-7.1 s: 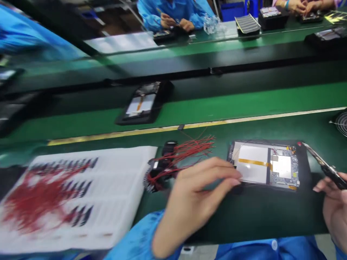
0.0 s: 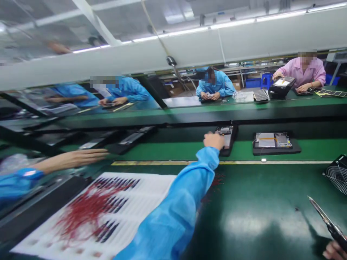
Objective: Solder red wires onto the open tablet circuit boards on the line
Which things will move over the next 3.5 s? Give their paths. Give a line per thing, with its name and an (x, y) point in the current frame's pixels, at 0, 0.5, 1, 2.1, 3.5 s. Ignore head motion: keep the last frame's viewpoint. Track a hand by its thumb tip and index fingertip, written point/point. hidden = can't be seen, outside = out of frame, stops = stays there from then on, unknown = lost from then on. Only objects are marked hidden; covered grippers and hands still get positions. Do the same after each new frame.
soldering iron: hidden hidden outside (306, 251) hidden
open tablet on black foam pad: (226, 137) (225, 139) (269, 216) (265, 208) (265, 208)
left hand: (248, 137)/(245, 130) (236, 140)/(235, 136) (259, 193)/(269, 182) (278, 234)/(281, 235) (270, 224)/(272, 235)

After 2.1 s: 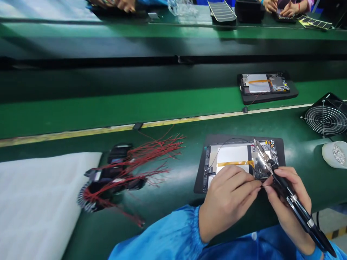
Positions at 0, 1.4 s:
left hand: (258, 185)/(262, 185) (248, 177)/(251, 185)

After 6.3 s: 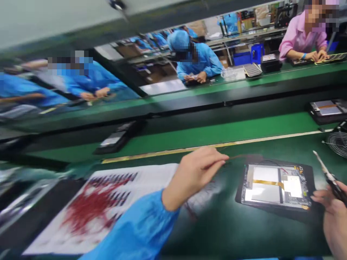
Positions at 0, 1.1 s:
soldering iron: (333, 183) (336, 200)
left hand: (222, 161)/(227, 160) (286, 191)/(292, 181)
right hand: (332, 196)/(338, 185) (313, 190)/(324, 181)

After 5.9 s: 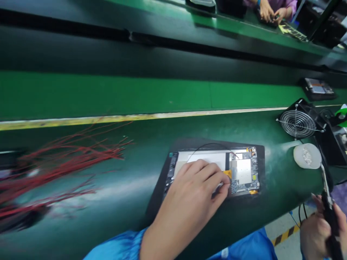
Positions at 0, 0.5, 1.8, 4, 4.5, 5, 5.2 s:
soldering iron: (328, 204) (283, 212) (279, 201) hidden hidden hidden (288, 161)
open tablet on black foam pad: hidden hidden hidden hidden outside (224, 172) (225, 174)
right hand: (311, 210)/(320, 196) (303, 230)/(292, 212) (297, 213)/(288, 201) unknown

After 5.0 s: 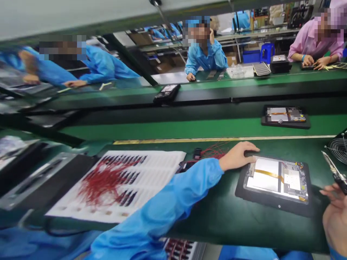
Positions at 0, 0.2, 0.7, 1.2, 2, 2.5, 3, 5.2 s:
soldering iron: hidden (336, 180) (325, 215) (310, 213) (327, 213) (324, 217) (320, 221) (325, 223)
left hand: (255, 162)/(261, 157) (255, 203)/(262, 200) (267, 210)/(268, 211) (271, 202)/(270, 204) (279, 189)/(279, 192) (279, 185)/(281, 189) stops

